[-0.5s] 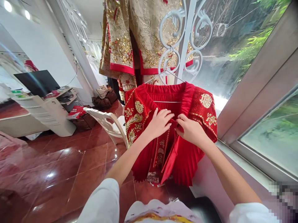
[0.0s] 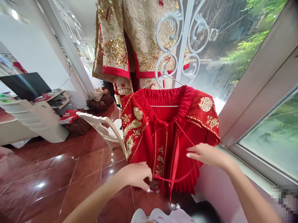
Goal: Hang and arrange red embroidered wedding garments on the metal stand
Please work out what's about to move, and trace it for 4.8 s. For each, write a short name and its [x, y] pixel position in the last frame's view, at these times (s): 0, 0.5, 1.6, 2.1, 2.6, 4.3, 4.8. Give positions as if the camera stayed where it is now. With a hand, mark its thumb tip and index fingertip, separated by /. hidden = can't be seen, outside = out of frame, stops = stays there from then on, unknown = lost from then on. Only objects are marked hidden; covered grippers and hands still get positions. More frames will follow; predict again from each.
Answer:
red pleated skirt with gold embroidery: [167, 139] [167, 141] [165, 144] [161, 146] [164, 154] [218, 191] [218, 191]
left hand: [151, 190]/[151, 184] [166, 129]/[165, 128] [147, 107]/[132, 93] [120, 100]/[123, 98] [130, 115]/[128, 114] [156, 144]/[157, 143] [168, 150]/[170, 150]
right hand: [188, 152]/[186, 152] [169, 128]/[166, 130] [182, 105]/[204, 93] [209, 97]/[204, 98] [200, 110]/[193, 112] unknown

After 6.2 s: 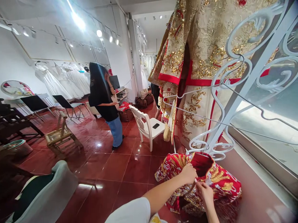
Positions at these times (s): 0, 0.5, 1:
left hand: [194, 179]/[195, 179] [182, 174]/[182, 175] [177, 159]/[176, 159]

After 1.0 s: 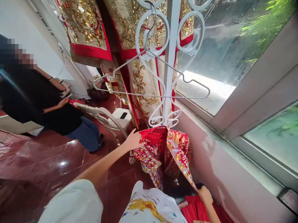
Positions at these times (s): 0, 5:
left hand: [143, 142]/[141, 143] [148, 180]/[150, 177]
right hand: [190, 177]/[194, 176] [180, 132]/[176, 128]

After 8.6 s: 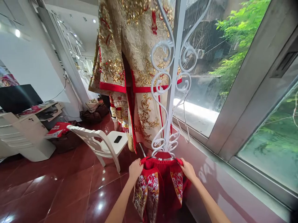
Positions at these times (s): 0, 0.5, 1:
red skirt with silver embroidered panels: [161, 186] [161, 174] [165, 156]
red and black hanger: [162, 155] [165, 131] [163, 88]
left hand: [141, 164]/[141, 163] [127, 131]/[128, 129] [126, 100]/[126, 100]
right hand: [181, 164]/[179, 162] [199, 159]/[192, 144] [195, 105]/[190, 95]

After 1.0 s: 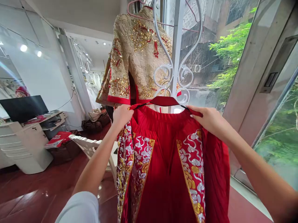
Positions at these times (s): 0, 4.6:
red skirt with silver embroidered panels: [168, 167] [181, 211]
red and black hanger: [164, 101] [165, 109]
left hand: [131, 112]/[131, 112] [133, 200]/[137, 197]
right hand: [194, 117]/[188, 108] [210, 172]/[216, 168]

